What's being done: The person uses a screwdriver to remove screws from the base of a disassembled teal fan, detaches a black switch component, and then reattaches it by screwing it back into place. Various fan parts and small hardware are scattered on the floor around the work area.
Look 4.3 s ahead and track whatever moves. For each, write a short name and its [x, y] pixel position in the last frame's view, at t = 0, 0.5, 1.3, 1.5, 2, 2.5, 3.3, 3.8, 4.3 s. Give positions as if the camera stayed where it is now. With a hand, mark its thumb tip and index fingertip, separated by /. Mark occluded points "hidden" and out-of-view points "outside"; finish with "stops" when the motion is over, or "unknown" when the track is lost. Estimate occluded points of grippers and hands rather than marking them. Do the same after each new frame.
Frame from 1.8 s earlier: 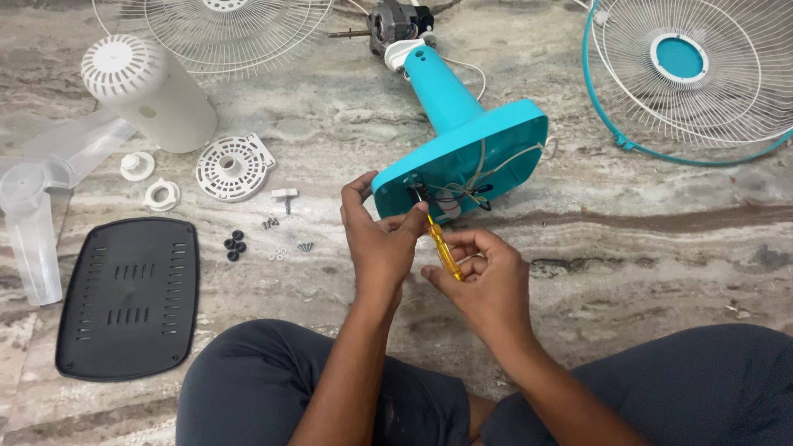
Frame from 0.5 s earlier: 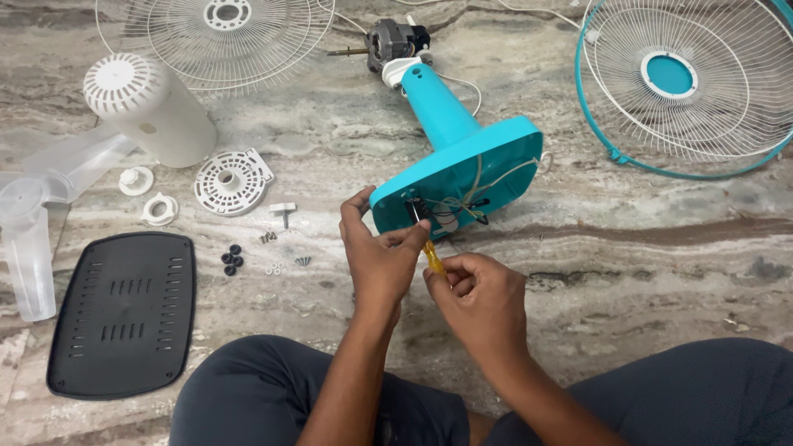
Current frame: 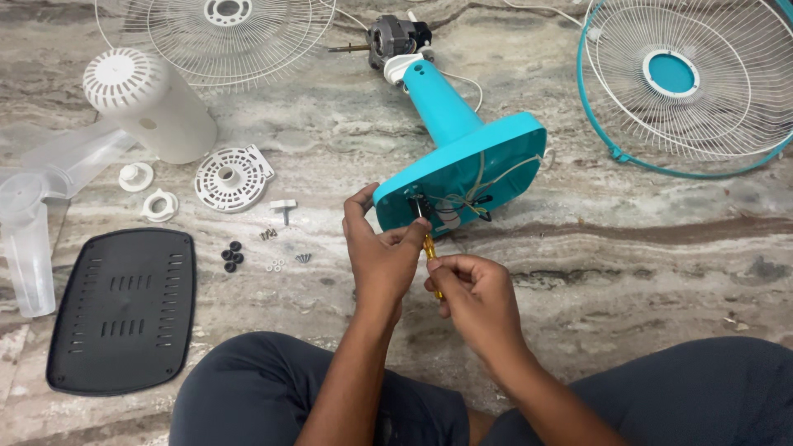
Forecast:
right hand: [431, 266]/[425, 270] [434, 277]/[448, 266] [458, 254]/[448, 255] [449, 260]/[453, 250] [434, 268]/[449, 264] [442, 250]/[442, 278] [433, 266]/[445, 262] [434, 259]/[431, 265] [451, 256]/[422, 276]

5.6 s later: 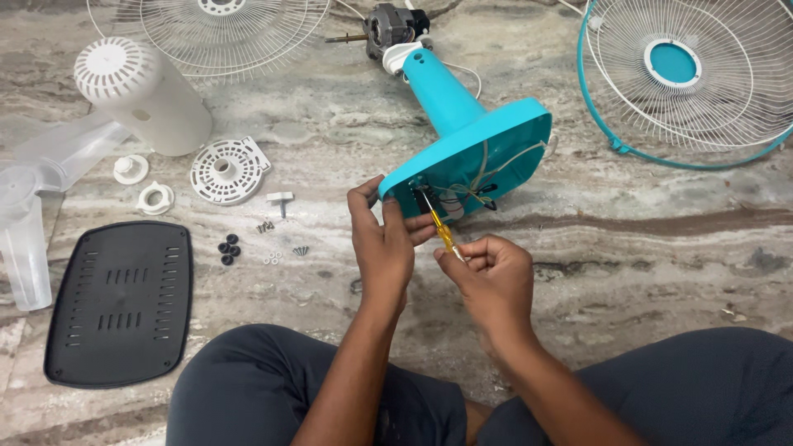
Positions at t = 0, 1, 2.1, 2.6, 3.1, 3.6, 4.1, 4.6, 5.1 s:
yellow-handled screwdriver: [442, 230] [445, 240] [443, 235] [443, 238] [442, 242] [443, 246] [442, 244] stops
left hand: [391, 196]/[386, 182] [444, 217]/[384, 182] [442, 213]/[383, 180] [436, 213]/[384, 181] [433, 218]/[383, 184] [436, 217]/[384, 184] [440, 219]/[382, 186] [432, 219]/[380, 186] [432, 219]/[382, 185]
right hand: [439, 252]/[449, 258] [442, 256]/[439, 259] [449, 250]/[439, 255] [439, 255]/[442, 251] [433, 260]/[445, 254] [453, 250]/[435, 264] [434, 256]/[436, 260] [448, 257]/[427, 270] [428, 253]/[432, 265]

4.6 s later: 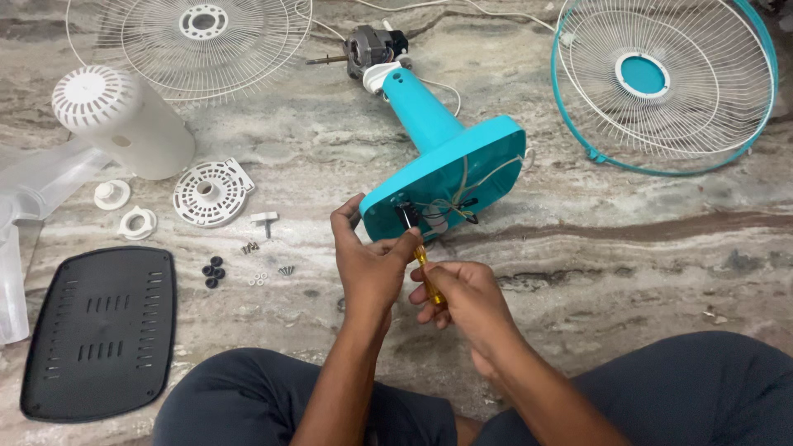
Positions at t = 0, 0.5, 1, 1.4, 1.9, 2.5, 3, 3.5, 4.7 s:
yellow-handled screwdriver: [421, 258] [419, 255] [424, 255] [424, 262] [421, 253] [420, 255] [422, 255] [421, 246] [447, 201]
left hand: [414, 232]/[362, 201] [413, 231]/[364, 200] [419, 231]/[367, 200] [413, 233]/[365, 200] [419, 233]/[364, 197] [412, 236]/[363, 199] [412, 236]/[363, 197] [383, 229]/[361, 195] [383, 216]/[374, 214]
right hand: [431, 268]/[411, 282] [411, 266]/[415, 277] [417, 272]/[428, 272] [432, 259]/[411, 263] [421, 263]/[417, 267] [407, 265]/[416, 257] [423, 255]/[421, 249] [418, 262]/[422, 249] [405, 201]/[413, 203]

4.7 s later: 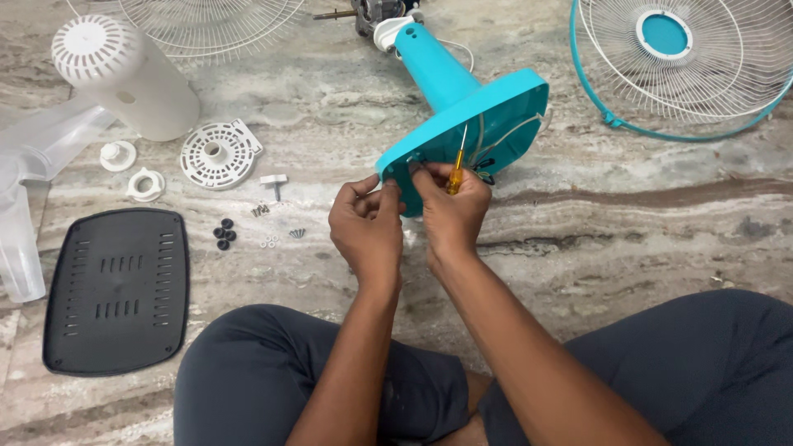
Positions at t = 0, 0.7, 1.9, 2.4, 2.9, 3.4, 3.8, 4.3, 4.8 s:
yellow-handled screwdriver: [457, 167] [448, 174] [452, 190] [458, 215] [544, 188] [530, 199] [386, 274] [338, 185] [341, 181]
small metal screw: hidden hidden hidden [437, 225] hidden hidden hidden hidden [324, 187]
left hand: [391, 183]/[381, 181] [389, 184]/[377, 182] [399, 184]/[386, 196] [433, 224]/[417, 224] [412, 242]/[407, 226] [387, 241]/[384, 229] [344, 194]/[332, 179] [316, 190]/[309, 180] [318, 188]/[313, 179]
right hand: [414, 167]/[421, 169] [416, 170]/[420, 170] [417, 196]/[421, 193] [431, 231]/[437, 219] [534, 191]/[539, 196] [529, 213]/[531, 210] [367, 275]/[368, 269] [331, 192]/[334, 190] [331, 190]/[335, 187]

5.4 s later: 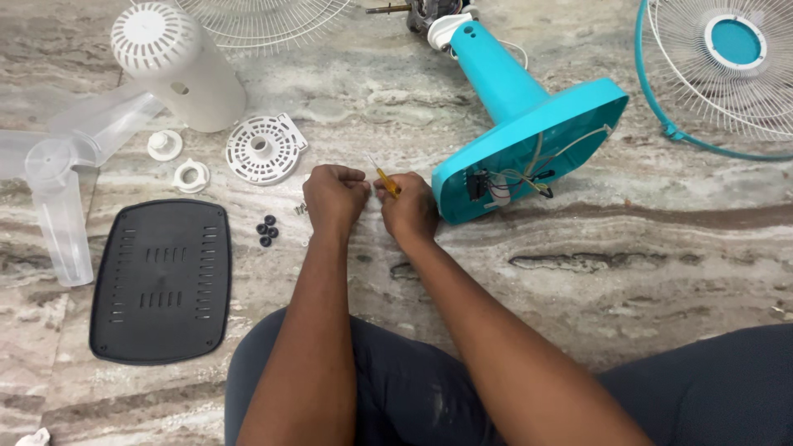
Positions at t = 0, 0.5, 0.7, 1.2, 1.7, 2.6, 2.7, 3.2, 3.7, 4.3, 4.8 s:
yellow-handled screwdriver: [388, 182] [385, 185] [383, 182] [383, 186] [386, 210] [536, 239] [525, 233] [494, 245] [494, 242] stops
teal fan base with motor: [528, 135] [528, 135] [528, 135] [528, 135] [528, 135] [528, 135] [528, 135] [510, 130] [517, 129] stops
left hand: [366, 184]/[359, 176] [365, 185]/[362, 176] [363, 188]/[362, 176] [361, 187]/[362, 177] [357, 186]/[356, 174] [479, 243]/[463, 251] [465, 229]/[451, 241] [454, 203]/[465, 203] [451, 203]/[459, 189] [453, 203]/[461, 188] [455, 199]/[467, 188]
right hand: [382, 190]/[381, 187] [381, 192]/[380, 190] [377, 192]/[380, 191] [374, 191]/[381, 186] [375, 212]/[389, 214] [543, 257]/[530, 256] [536, 249]/[521, 249] [488, 251]/[486, 251] [491, 252]/[487, 253] [491, 248]/[489, 246] [490, 249]/[489, 247]

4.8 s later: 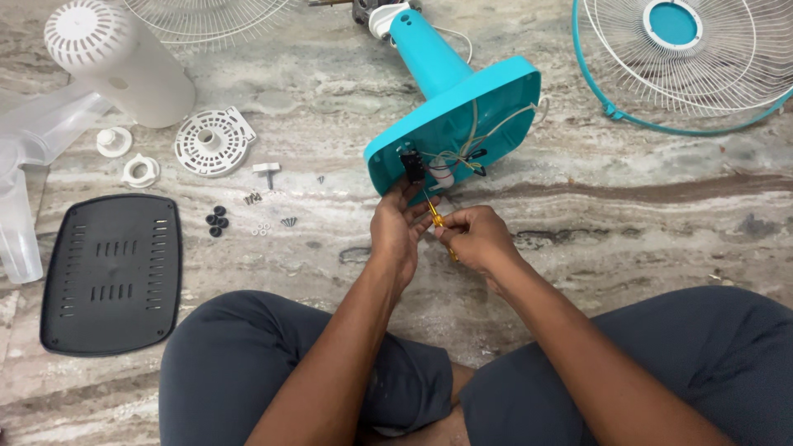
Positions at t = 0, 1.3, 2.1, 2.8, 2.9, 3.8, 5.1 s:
left hand: [399, 185]/[415, 175] [399, 181]/[419, 178] [435, 212]/[413, 179] [430, 206]/[410, 179] stops
right hand: [436, 233]/[437, 232] [430, 234]/[440, 230] [434, 236]/[440, 239] [435, 251]/[439, 250] [438, 248]/[443, 246] [429, 249]/[434, 244] [437, 248]/[443, 235]

